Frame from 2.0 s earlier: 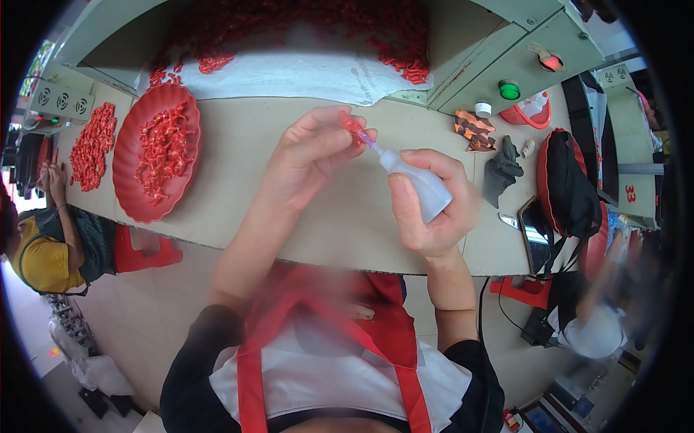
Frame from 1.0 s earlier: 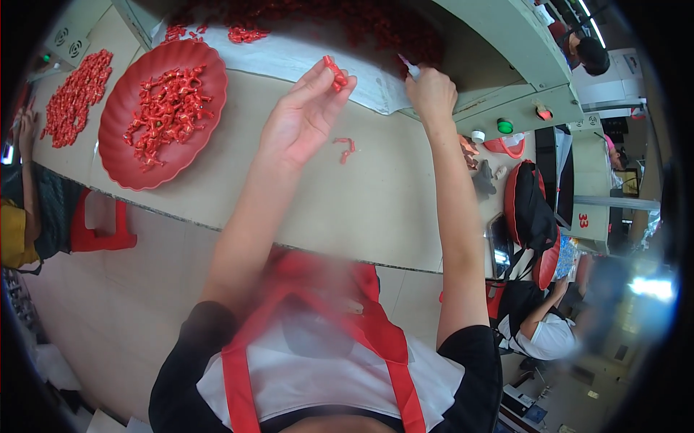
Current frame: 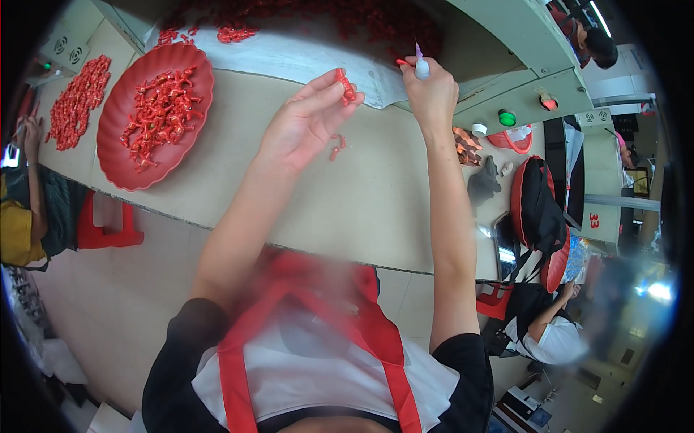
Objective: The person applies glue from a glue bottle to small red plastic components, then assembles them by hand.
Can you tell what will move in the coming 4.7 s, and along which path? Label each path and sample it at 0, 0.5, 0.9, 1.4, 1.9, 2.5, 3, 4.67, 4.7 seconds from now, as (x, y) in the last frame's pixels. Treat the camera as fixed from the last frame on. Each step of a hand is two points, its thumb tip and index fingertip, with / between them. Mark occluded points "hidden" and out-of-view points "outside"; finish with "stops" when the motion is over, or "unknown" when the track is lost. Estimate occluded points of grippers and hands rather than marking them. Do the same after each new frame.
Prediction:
white glue bottle with purple nozzle: (422, 68) (426, 70) (421, 66) (430, 143) (427, 149) (431, 165) (433, 163) (431, 141) (431, 141)
red plastic toy figure body: (347, 89) (359, 100) (354, 99) (376, 118) (379, 120) (389, 129) (389, 131) (379, 141) (380, 141)
small red plastic limb piece: (401, 63) (404, 66) (384, 60) (392, 123) (388, 122) (397, 137) (399, 140) (391, 135) (392, 135)
left hand: (335, 84)/(339, 75) (355, 98)/(355, 85) (344, 96)/(349, 88) (366, 118)/(372, 103) (373, 129)/(376, 110) (377, 136)/(385, 130) (375, 135)/(381, 122) (372, 140)/(377, 131) (373, 140)/(377, 130)
right hand: (406, 68)/(413, 65) (406, 71)/(408, 69) (391, 64)/(395, 66) (401, 128)/(397, 117) (393, 130)/(396, 127) (400, 151)/(407, 136) (404, 155)/(407, 135) (396, 141)/(396, 138) (397, 140)/(396, 137)

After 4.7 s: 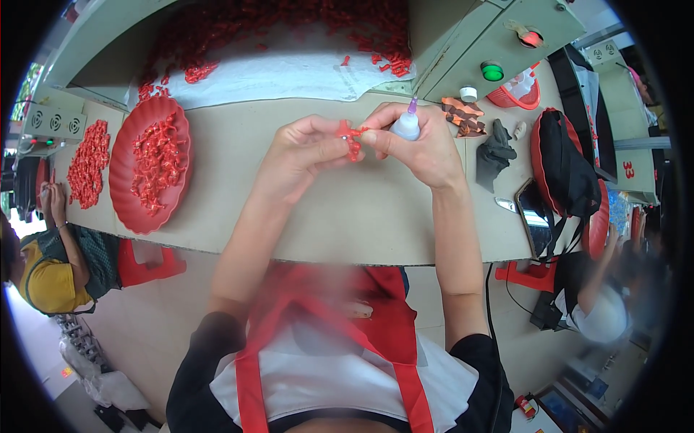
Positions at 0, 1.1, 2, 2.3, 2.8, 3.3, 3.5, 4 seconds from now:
white glue bottle with purple nozzle: (406, 127) (395, 143) (410, 160) (409, 158) (427, 158) (428, 153) (425, 145) (428, 141)
red plastic toy figure body: (350, 142) (334, 138) (350, 140) (352, 140) (365, 157) (371, 171) (374, 170) (378, 166)
small red plastic limb piece: (359, 132) hidden (358, 141) (359, 141) (372, 150) hidden hidden hidden
left hand: (341, 143)/(346, 130) (334, 149)/(332, 132) (343, 150)/(339, 144) (348, 151)/(345, 145) (356, 169)/(356, 152) (365, 188)/(365, 158) (373, 190)/(376, 155) (377, 188)/(382, 151)
right hand: (365, 136)/(365, 133) (359, 148)/(355, 139) (374, 148)/(368, 134) (376, 149)/(369, 134) (389, 153)/(382, 145) (389, 165)/(386, 157) (389, 156)/(392, 145) (391, 149)/(397, 137)

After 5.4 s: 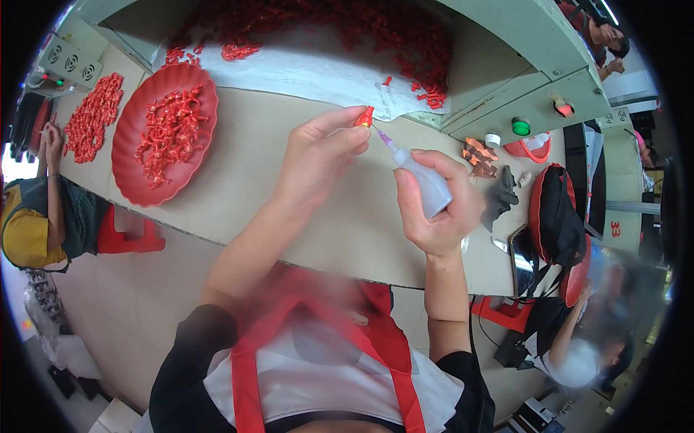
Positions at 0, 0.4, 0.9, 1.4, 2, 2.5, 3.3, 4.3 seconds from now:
white glue bottle with purple nozzle: (425, 185) (424, 182) (423, 182) (424, 182) (400, 143) (411, 147) (446, 184) (442, 169)
red plastic toy figure body: (364, 119) (365, 119) (365, 120) (368, 121) (303, 75) (349, 101) (392, 150) hidden
small red plastic limb piece: hidden hidden hidden hidden (352, 158) (382, 142) (406, 164) (403, 161)
left hand: (364, 129)/(363, 112) (365, 129)/(364, 111) (364, 130)/(364, 112) (367, 131)/(366, 113) (301, 84)/(301, 72) (344, 113)/(342, 90) (387, 160)/(394, 132) unknown
right hand: (400, 173)/(420, 158) (398, 171)/(420, 156) (400, 169)/(417, 152) (399, 170)/(418, 155) (389, 140)/(390, 129) (380, 157)/(385, 140) (402, 174)/(412, 166) (398, 171)/(410, 167)

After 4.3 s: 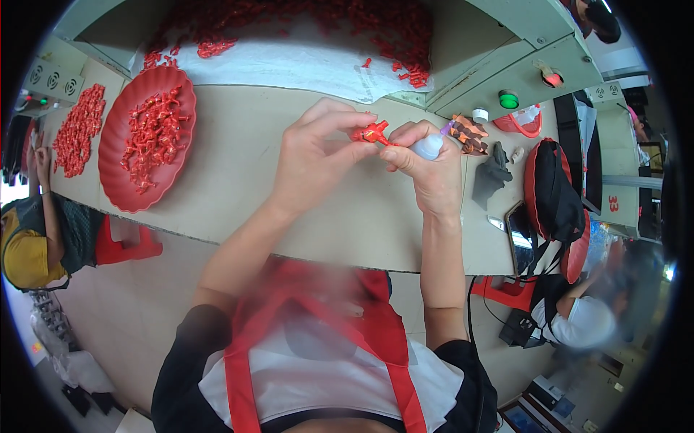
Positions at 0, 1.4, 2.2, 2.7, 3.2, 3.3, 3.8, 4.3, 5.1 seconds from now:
white glue bottle with purple nozzle: (427, 147) (436, 145) (406, 159) (399, 164) (399, 165) (399, 165) (406, 158) (411, 159) (404, 160)
right hand: (382, 152)/(394, 147) (393, 145)/(399, 119) (368, 155)/(392, 115) (359, 160)/(384, 121) (358, 159)/(383, 120) (358, 159)/(383, 120) (368, 149)/(395, 115) (362, 156)/(392, 114) (357, 160)/(380, 116)

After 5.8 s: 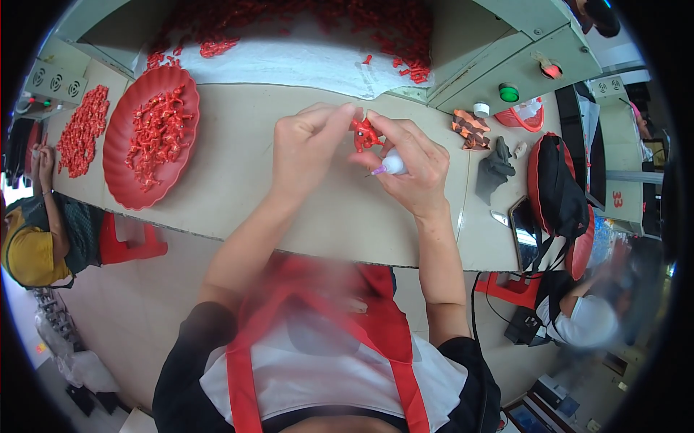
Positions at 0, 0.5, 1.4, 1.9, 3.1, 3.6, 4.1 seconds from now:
white glue bottle with purple nozzle: (393, 163) (393, 163) (391, 164) (407, 157) (418, 157) (418, 150) (416, 147)
red plastic toy figure body: (364, 134) (367, 134) (368, 135) (375, 129) (361, 123) (360, 122) (356, 122)
small red plastic limb piece: hidden hidden hidden (389, 136) (377, 131) (376, 126) hidden
left hand: (349, 113)/(353, 116) (349, 112)/(354, 116) (352, 113)/(352, 125) (356, 113)/(365, 114) (358, 130)/(366, 104) (365, 132)/(365, 104) (364, 145)/(365, 107)
right hand: (354, 156)/(371, 115) (353, 154)/(375, 115) (352, 154)/(374, 115) (358, 152)/(385, 107) (381, 139)/(392, 131) (384, 132)/(390, 126) (385, 139)/(388, 132)

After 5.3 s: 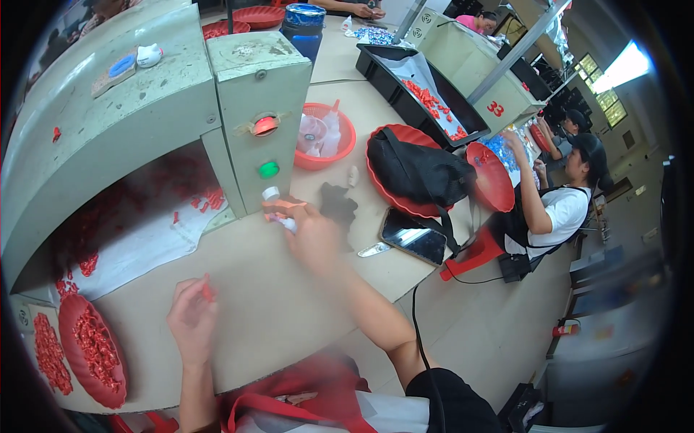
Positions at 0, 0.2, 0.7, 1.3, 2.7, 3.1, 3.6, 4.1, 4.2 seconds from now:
white glue bottle with purple nozzle: (288, 223) (281, 240) (252, 290) (249, 284) (289, 243) (288, 250) (304, 230) (296, 261) (292, 279)
red plastic toy figure body: (206, 291) (210, 295) (222, 286) hidden (216, 283) (209, 288) (139, 331) hidden hidden
orange and brown patterned cloth: (278, 210) (262, 235) (230, 295) hidden (267, 250) (267, 253) (278, 250) (263, 273) (259, 292)
left hand: (214, 306)/(208, 281) (216, 311)/(208, 285) (230, 311)/(226, 288) (239, 309)/(237, 288) (210, 288)/(213, 266) (195, 293)/(206, 273) (152, 339)/(134, 323) (145, 346)/(132, 334) (225, 324)/(213, 306)
right hand: (288, 231)/(293, 215) (277, 245)/(277, 234) (237, 301)/(238, 301) (238, 299)/(239, 286) (265, 247)/(262, 241) (265, 250)/(263, 246) (276, 235)/(274, 217) (273, 257)/(264, 247) (267, 278)/(257, 267)

